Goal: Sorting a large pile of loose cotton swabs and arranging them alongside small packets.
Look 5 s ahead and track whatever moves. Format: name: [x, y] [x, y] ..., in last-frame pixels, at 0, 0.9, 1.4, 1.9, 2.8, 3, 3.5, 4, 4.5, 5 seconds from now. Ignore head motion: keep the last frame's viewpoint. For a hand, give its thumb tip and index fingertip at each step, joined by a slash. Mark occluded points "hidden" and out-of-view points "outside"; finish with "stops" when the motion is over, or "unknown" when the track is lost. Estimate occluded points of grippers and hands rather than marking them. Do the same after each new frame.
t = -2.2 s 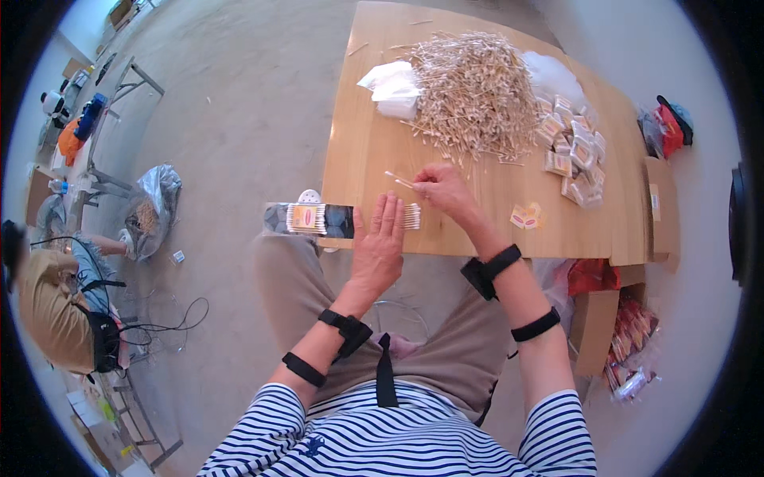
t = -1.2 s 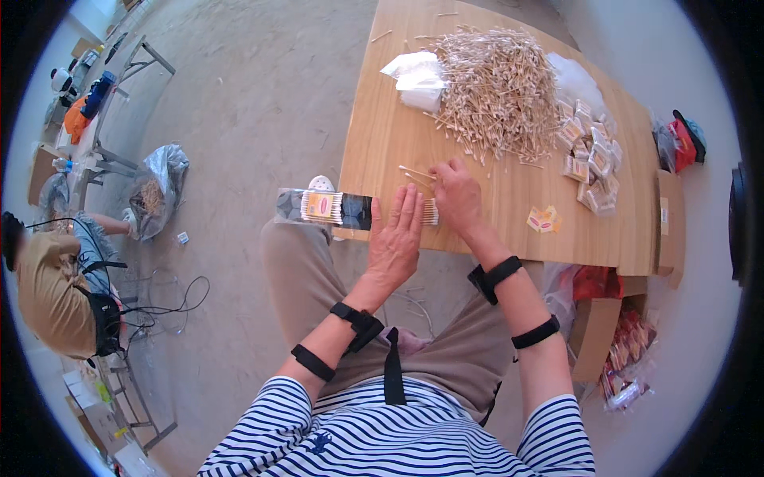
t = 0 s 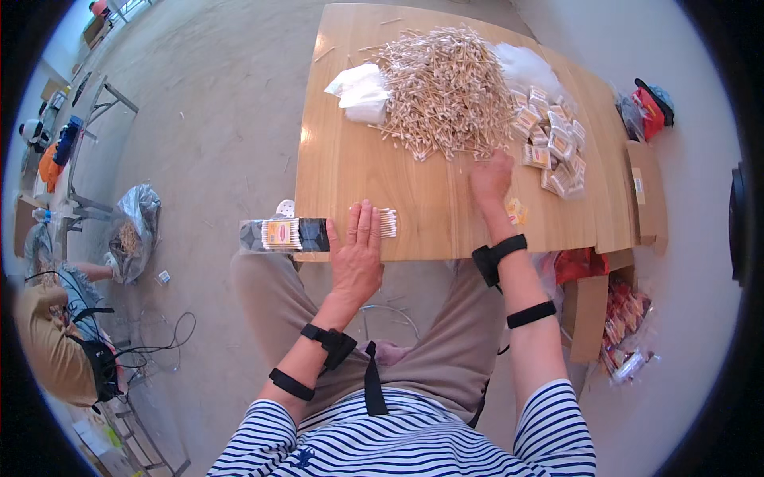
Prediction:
right hand: [481, 163]/[489, 151] [387, 264]/[390, 207] [392, 242]/[387, 203] [384, 243]/[383, 204] [381, 245]/[383, 206] [382, 250]/[382, 207] [379, 259]/[383, 210] [386, 258]/[385, 210] [387, 267]/[387, 209] [379, 269]/[386, 211]

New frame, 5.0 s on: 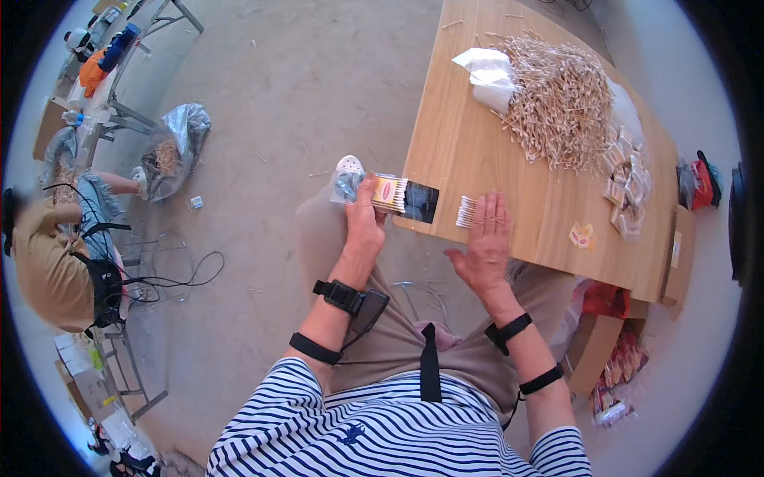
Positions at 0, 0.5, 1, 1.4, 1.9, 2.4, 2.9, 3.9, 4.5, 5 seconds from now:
row of cotton swabs: [469, 212] [412, 198] [403, 194] [403, 193] [404, 192] [418, 197] [409, 196] [401, 194] stops
left hand: [372, 176]/[370, 176] [374, 176]/[372, 177] [373, 175]/[374, 176] [372, 174]/[375, 176] [372, 172]/[374, 175] [372, 173]/[369, 170] [371, 173]/[370, 172] [357, 167]/[361, 167] stops
right hand: [453, 252]/[482, 198] [403, 240]/[430, 183] [392, 227]/[419, 175] [392, 222]/[422, 173] [390, 220]/[423, 173] [402, 235]/[439, 179] [394, 231]/[426, 177] [392, 232]/[419, 175] stops

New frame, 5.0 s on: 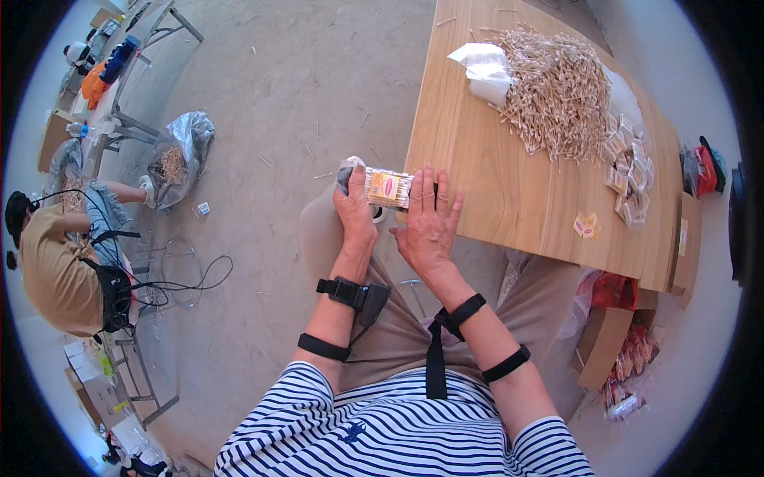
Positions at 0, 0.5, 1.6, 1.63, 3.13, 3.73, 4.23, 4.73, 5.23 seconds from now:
small bunch of cotton swabs: hidden hidden hidden hidden hidden hidden hidden [498, 160] [488, 184]
left hand: [357, 168]/[363, 168] [351, 164]/[358, 166] [356, 163]/[362, 168] [356, 163]/[362, 168] [334, 172]/[324, 170] [469, 223]/[466, 196] [485, 233]/[479, 187] [481, 211]/[475, 164] [470, 239]/[471, 193]

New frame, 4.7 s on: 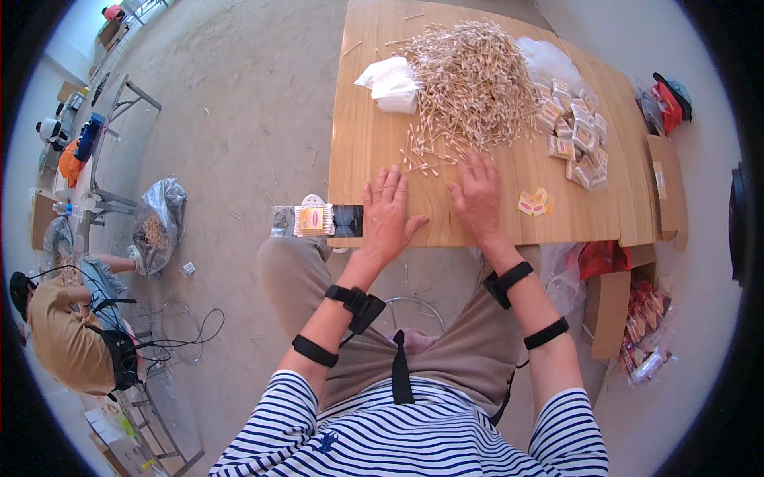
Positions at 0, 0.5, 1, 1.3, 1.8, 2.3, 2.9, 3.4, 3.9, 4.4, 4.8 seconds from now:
small bunch of cotton swabs: [427, 165] [423, 190] [418, 198] [412, 206] [419, 213] [422, 211] [417, 214] stops
wooden cotton swab: hidden hidden hidden hidden hidden hidden hidden hidden [411, 162] [438, 189] [425, 189]
left hand: [422, 218]/[402, 175] [416, 247]/[404, 204] [409, 258]/[405, 210] [409, 262]/[402, 213] [412, 264]/[409, 211] [413, 259]/[411, 208] [408, 262]/[408, 213] [407, 262]/[405, 211] [418, 265]/[416, 205] stops
right hand: [455, 186]/[462, 162] [434, 195]/[434, 192] [426, 193]/[425, 191] [417, 204]/[416, 203] [419, 185]/[418, 182] [448, 217]/[449, 212] [434, 195]/[431, 189] [426, 209]/[425, 208] [416, 183]/[422, 176] [452, 200]/[459, 192] [439, 194]/[440, 191]

